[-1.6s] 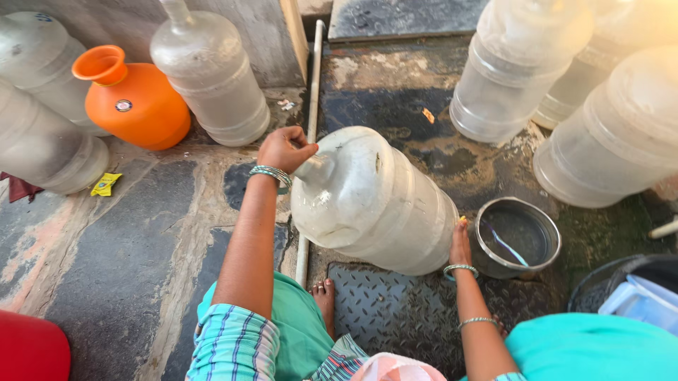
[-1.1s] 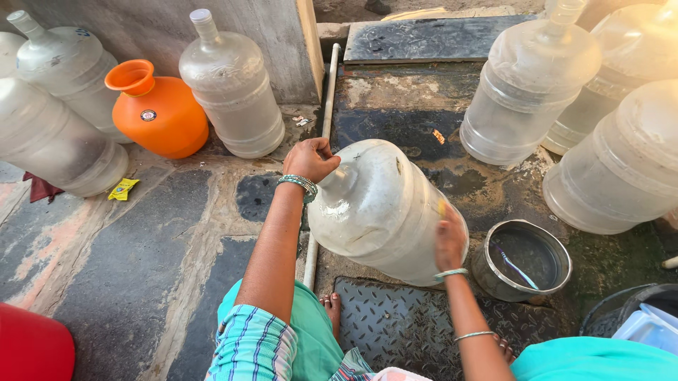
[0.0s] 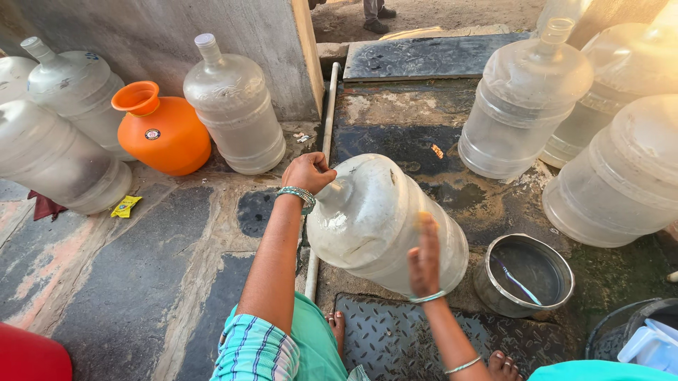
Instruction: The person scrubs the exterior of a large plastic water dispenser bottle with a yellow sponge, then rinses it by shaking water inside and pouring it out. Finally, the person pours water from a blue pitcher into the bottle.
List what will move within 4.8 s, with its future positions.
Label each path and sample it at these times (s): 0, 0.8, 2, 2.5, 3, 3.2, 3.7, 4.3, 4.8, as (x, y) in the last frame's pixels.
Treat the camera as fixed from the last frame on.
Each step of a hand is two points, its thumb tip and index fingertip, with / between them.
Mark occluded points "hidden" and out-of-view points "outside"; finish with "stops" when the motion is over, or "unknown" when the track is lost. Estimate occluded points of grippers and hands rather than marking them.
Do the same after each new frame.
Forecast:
large clear plastic water bottle: (387, 224) (388, 230) (387, 217) (383, 221) (381, 223) (387, 231) (401, 226) (399, 227) (402, 223)
yellow sponge: (425, 219) hidden (414, 217) (462, 256) (397, 199) (408, 176) (429, 182) (426, 195) (404, 194)
left hand: (333, 175)/(321, 176) (334, 177)/(321, 180) (326, 175)/(317, 174) (324, 179)/(313, 179) (339, 180)/(332, 178) (357, 180)/(349, 177) (388, 179)/(381, 169) (391, 181)/(383, 168) (386, 170)/(375, 162)
right hand: (415, 251)/(422, 220) (484, 272)/(449, 273) (405, 249)/(414, 214) (458, 254)/(465, 247) (380, 220)/(401, 187) (391, 182)/(404, 162) (396, 218)/(422, 176) (400, 225)/(429, 188) (363, 247)/(388, 195)

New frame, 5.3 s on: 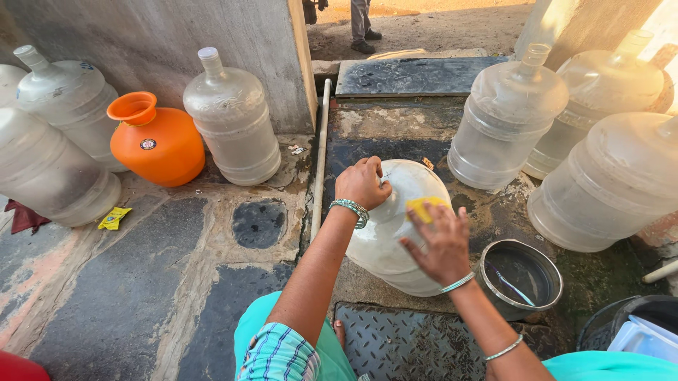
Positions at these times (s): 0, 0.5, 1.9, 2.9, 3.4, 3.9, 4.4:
large clear plastic water bottle: (400, 228) (395, 221) (389, 212) (385, 236) (385, 238) (386, 230) (390, 229)
yellow sponge: (425, 208) (408, 237) (396, 228) (397, 220) (451, 247) (458, 256) (417, 216)
left hand: (386, 183)/(377, 175) (366, 177)/(356, 173) (336, 184)/(326, 180) (314, 188)/(307, 186) (322, 185)/(307, 183) (329, 182)/(310, 173) (338, 179)/(315, 171)
right hand: (402, 241)/(411, 208) (376, 281)/(404, 238) (386, 266)/(391, 236) (401, 256)/(400, 226) (446, 242)/(443, 234) (455, 254)/(457, 248) (409, 252)/(419, 220)

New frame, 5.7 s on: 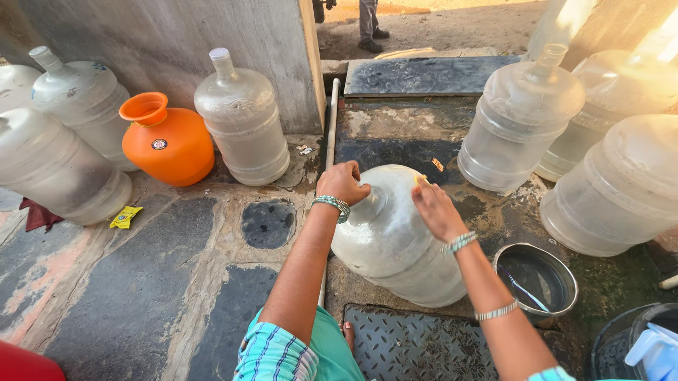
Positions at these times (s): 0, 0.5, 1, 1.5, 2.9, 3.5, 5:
large clear plastic water bottle: (400, 235) (412, 233) (420, 233) (408, 227) (407, 219) (407, 226) (408, 226)
yellow sponge: (421, 181) (409, 197) (414, 228) (474, 259) (471, 272) (462, 239) (507, 226)
left hand: (365, 186)/(356, 181) (385, 188)/(376, 180) (399, 178)/(391, 175) (365, 179)/(360, 178) (337, 184)/(331, 184) (351, 188)/(339, 179) (364, 179)/(351, 170)
right hand: (410, 192)/(422, 175) (401, 226)/(400, 202) (393, 265)/(398, 226) (482, 261)/(473, 251) (483, 271)/(463, 262) (447, 247)/(455, 233) (513, 214)/(511, 210)

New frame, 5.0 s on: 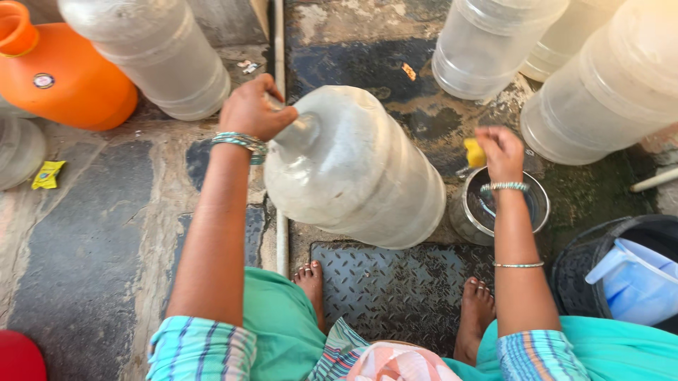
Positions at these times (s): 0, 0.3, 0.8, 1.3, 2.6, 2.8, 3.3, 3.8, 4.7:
large clear plastic water bottle: (354, 167) (356, 173) (347, 180) (354, 175) (354, 178) (355, 177) (356, 174) (357, 179) (363, 187)
yellow sponge: (475, 152) (363, 104) (342, 119) (349, 135) (452, 182) (512, 168) (497, 203) (509, 126) (372, 86)
left hand: (293, 112)/(276, 100) (307, 112)/(290, 99) (313, 116)/(294, 102) (305, 113)/(288, 102) (305, 112)/(287, 102) (304, 112)/(288, 102) (305, 113)/(289, 104) (309, 111)/(292, 101) (321, 114)/(306, 104)
right hand: (482, 137)/(480, 132) (392, 96)/(380, 86) (340, 133)/(346, 101) (332, 170)/(343, 127) (456, 180)/(458, 175) (508, 170)/(514, 167) (500, 194)/(502, 192) (533, 121)/(539, 105) (372, 111)/(385, 39)

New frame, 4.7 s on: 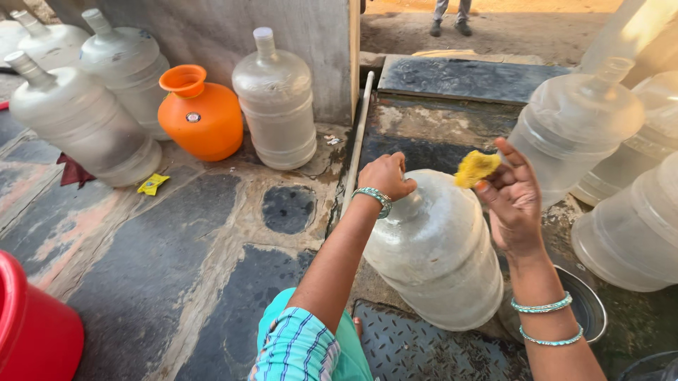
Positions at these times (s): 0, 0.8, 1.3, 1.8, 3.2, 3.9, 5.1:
large clear plastic water bottle: (432, 248) (430, 244) (430, 242) (426, 241) (429, 232) (427, 234) (422, 232)
yellow sponge: (477, 167) (443, 209) (465, 212) (460, 202) hidden (494, 292) (503, 270)
left hand: (409, 181)/(398, 171) (412, 181)/(401, 171) (413, 180)/(402, 170) (410, 177)/(397, 169) (388, 176)/(376, 168) (380, 177)/(368, 170) (382, 193)/(354, 168)
right hand: (474, 184)/(493, 138) (446, 216)/(438, 182) (447, 217)/(464, 190) (450, 213)/(460, 193) (511, 266)/(502, 265) (515, 282)/(486, 274) (501, 267)/(498, 260)

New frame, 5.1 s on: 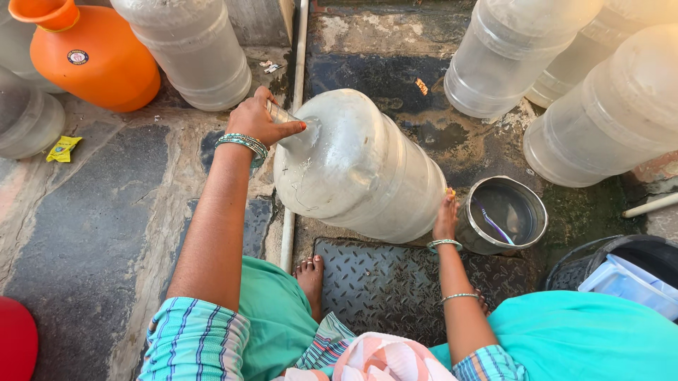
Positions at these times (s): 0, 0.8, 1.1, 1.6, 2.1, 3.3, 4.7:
large clear plastic water bottle: (358, 167) (355, 164) (360, 167) (359, 165) (359, 178) (364, 175) (386, 90)
yellow sponge: (450, 193) (366, 150) (406, 131) (404, 156) (358, 112) (438, 244) (450, 264)
left hand: (306, 129)/(271, 102) (315, 122)/(282, 94) (330, 118)/(295, 93) (326, 114)/(290, 89) (339, 97)/(326, 94) (302, 110)/(287, 108) (29, 44)/(32, 23)
right hand: (447, 190)/(447, 182) (349, 212)/(365, 156) (414, 159)/(419, 127) (413, 184)/(413, 150) (353, 134)/(359, 107) (454, 192)/(431, 193) (576, 165)/(554, 122)

